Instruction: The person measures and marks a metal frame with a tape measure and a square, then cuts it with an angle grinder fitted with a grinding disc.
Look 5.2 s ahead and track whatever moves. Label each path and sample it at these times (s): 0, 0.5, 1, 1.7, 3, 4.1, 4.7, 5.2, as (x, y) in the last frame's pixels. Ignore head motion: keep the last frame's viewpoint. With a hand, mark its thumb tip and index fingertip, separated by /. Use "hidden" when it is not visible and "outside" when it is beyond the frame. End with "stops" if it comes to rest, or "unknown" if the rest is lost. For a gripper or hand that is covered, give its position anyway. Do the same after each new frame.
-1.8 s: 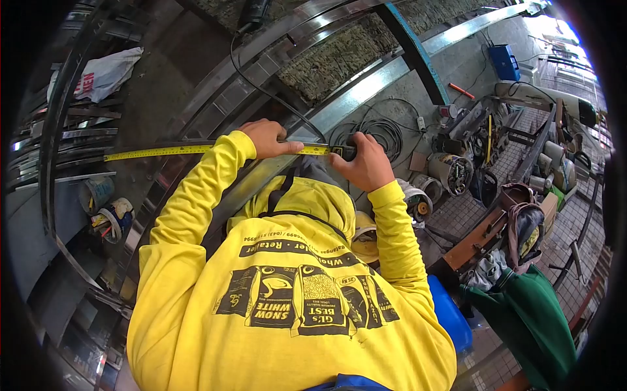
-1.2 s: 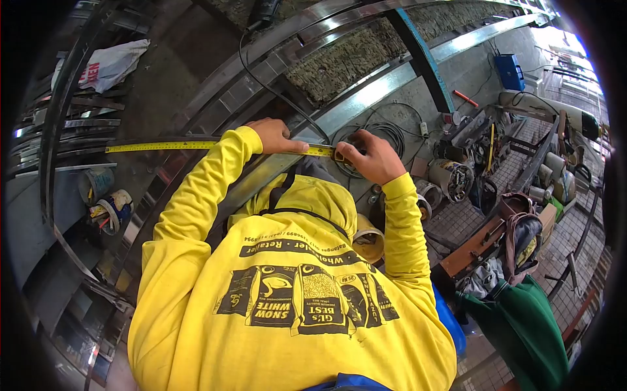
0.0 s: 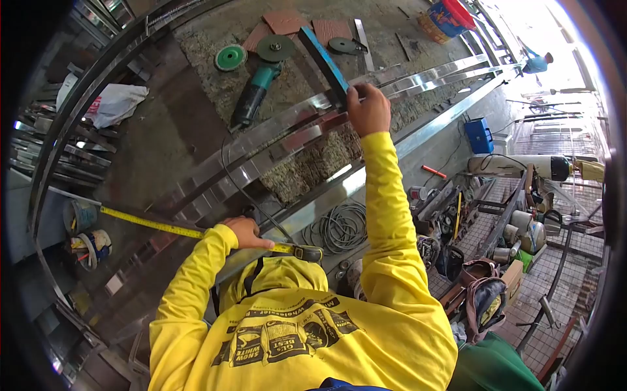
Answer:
dark cutting disc with a label: (342, 45) (337, 44) (362, 30) (322, 168) (336, 47) stops
short stainless steel tube: (194, 226) (198, 233) (196, 231) (195, 227) hidden (216, 218) stops
left hand: (272, 247)/(252, 233) (273, 245)/(254, 234) (272, 243)/(253, 233) (272, 247)/(251, 234) (248, 214)/(239, 215) (331, 292)/(323, 305) (327, 260)/(321, 274) (282, 274)/(288, 286)
right hand: (350, 89)/(355, 91) (345, 41)/(346, 34) (360, 29)/(362, 31) (307, 182)/(318, 181) (417, 222)/(412, 215) (435, 46)/(437, 46) (432, 50)/(435, 45) (437, 32)/(430, 37)

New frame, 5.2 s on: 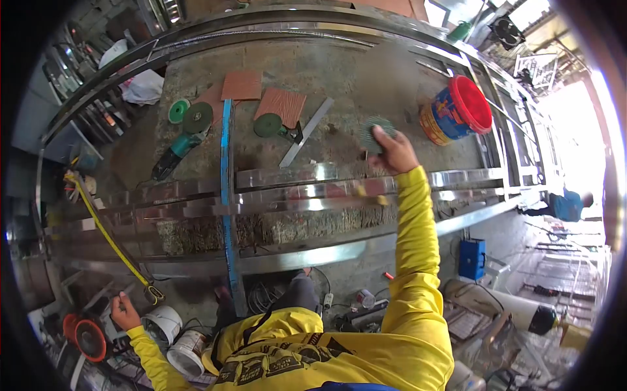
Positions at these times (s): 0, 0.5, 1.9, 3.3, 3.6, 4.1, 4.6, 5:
yellow and black tape measure: (154, 292) (154, 292) (162, 309) (148, 283) (154, 284) (153, 286) (145, 282) (147, 283)
dark cutting disc: (377, 135) (151, 264) (149, 285) (153, 292) (191, 314) (163, 300) (150, 290) (153, 292)
left hand: (120, 292)/(123, 302) (95, 282)/(96, 285) (139, 275)/(141, 261) stops
right hand: (377, 128)/(369, 135) (152, 264)/(152, 262) (147, 285)/(151, 280) (152, 293)/(156, 292) (188, 317)/(189, 310) (160, 296)/(164, 297) (147, 287)/(149, 293) (150, 288)/(152, 293)

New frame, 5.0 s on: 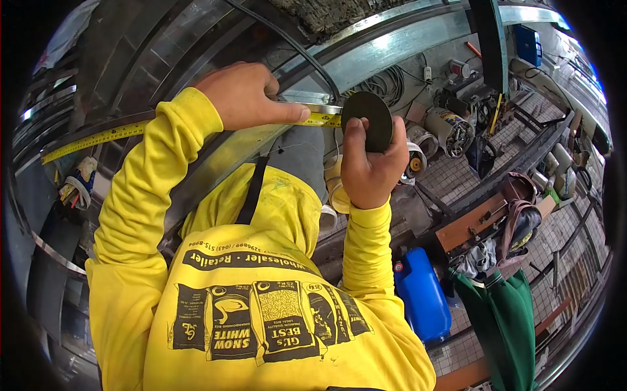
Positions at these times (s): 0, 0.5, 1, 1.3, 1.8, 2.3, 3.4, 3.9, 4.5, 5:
yellow and black tape measure: (326, 120) (327, 121) (327, 121) (328, 121) (326, 122) (327, 123) (327, 121) (352, 106) (351, 106) (396, 129)
dark cutting disc: (366, 122) (364, 123) (362, 123) (360, 123) (361, 126) (363, 127) (358, 124) (412, 132) (358, 141) hidden
short stainless steel tube: (152, 116) (150, 115) (150, 115) (150, 115) (149, 113) (149, 112) (149, 115) (319, 108) (313, 107) (311, 105)
left hand: (303, 116)/(255, 105) (303, 116)/(245, 111) (301, 114)/(249, 108) (299, 117)/(248, 112) (300, 117)/(247, 111) (298, 116)/(251, 112) (303, 114)/(260, 102) (299, 114)/(254, 109) (301, 119)/(256, 99) (300, 114)/(255, 89)
right hand: (353, 120)/(364, 128) (348, 126)/(359, 123) (347, 125)/(357, 126) (343, 125)/(355, 132) (343, 125)/(355, 129) (344, 126)/(357, 128) (341, 120)/(355, 131) (412, 127)/(420, 121) (357, 114)/(348, 89) (380, 128)/(412, 116)

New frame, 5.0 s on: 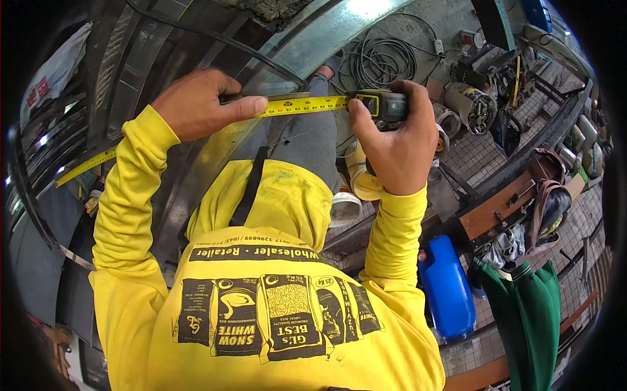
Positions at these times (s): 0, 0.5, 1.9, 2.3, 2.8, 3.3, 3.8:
yellow and black tape measure: (380, 106) (374, 106) (203, 208) hidden hidden hidden hidden
short stainless steel tube: (279, 96) (278, 95) (57, 215) (101, 147) (126, 122) (249, 100) (113, 154)
left hand: (261, 107)/(224, 91) (260, 106)/(223, 92) (117, 195)/(124, 155) (199, 143)/(186, 96) (213, 120)/(220, 81) (220, 121)/(221, 80) (252, 138)/(196, 89)
right hand: (355, 107)/(395, 88) (349, 108)/(392, 85) (178, 213)/(213, 167) unknown

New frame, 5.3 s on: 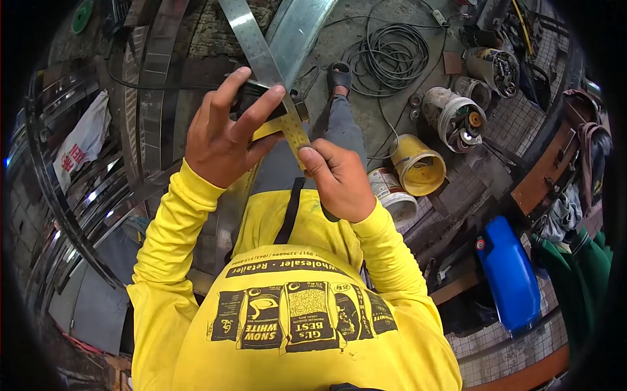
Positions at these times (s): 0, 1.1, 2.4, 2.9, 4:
dark cutting disc: hidden (379, 181) (318, 128) (325, 131) (306, 102)
short stainless steel tube: (269, 127) (273, 131) (180, 168) (177, 168) (173, 171)
left hand: (269, 133)/(283, 91) (263, 138)/(284, 110) stops
right hand: (304, 151)/(308, 166) (387, 157)/(368, 168) (315, 137)/(329, 113) (319, 137)/(334, 114) (306, 120)/(308, 99)

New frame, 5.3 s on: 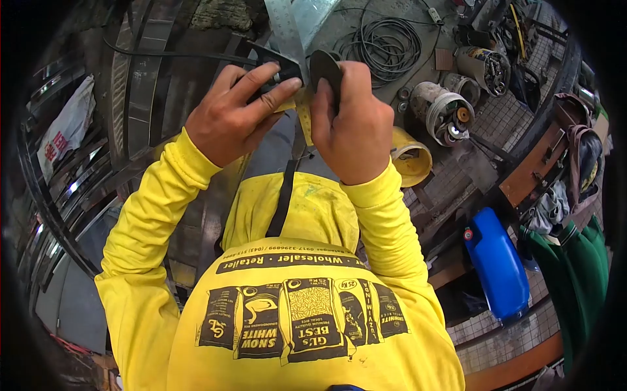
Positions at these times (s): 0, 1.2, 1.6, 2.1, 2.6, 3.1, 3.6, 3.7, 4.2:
dark cutting disc: (326, 78) (298, 140) (301, 139) (309, 137) (315, 131) (319, 128) stops
steel combination square: (291, 53) (285, 58) (275, 46) (282, 46) (287, 51) stops
short stainless steel tube: (171, 149) (169, 151) (215, 119) (178, 135) (178, 130) (180, 125) stops
left hand: (266, 113)/(298, 82) (262, 112)/(286, 77) (230, 134)/(209, 114) (272, 108)/(293, 79) (268, 110)/(296, 81) (264, 110)/(297, 78) (268, 111)/(298, 80) (264, 110)/(298, 79) (263, 109)/(297, 77)
right hand: (319, 92)/(330, 74) (305, 132)/(299, 133) (302, 128)/(296, 133) (308, 127)/(305, 129) (311, 128)/(309, 131) stops

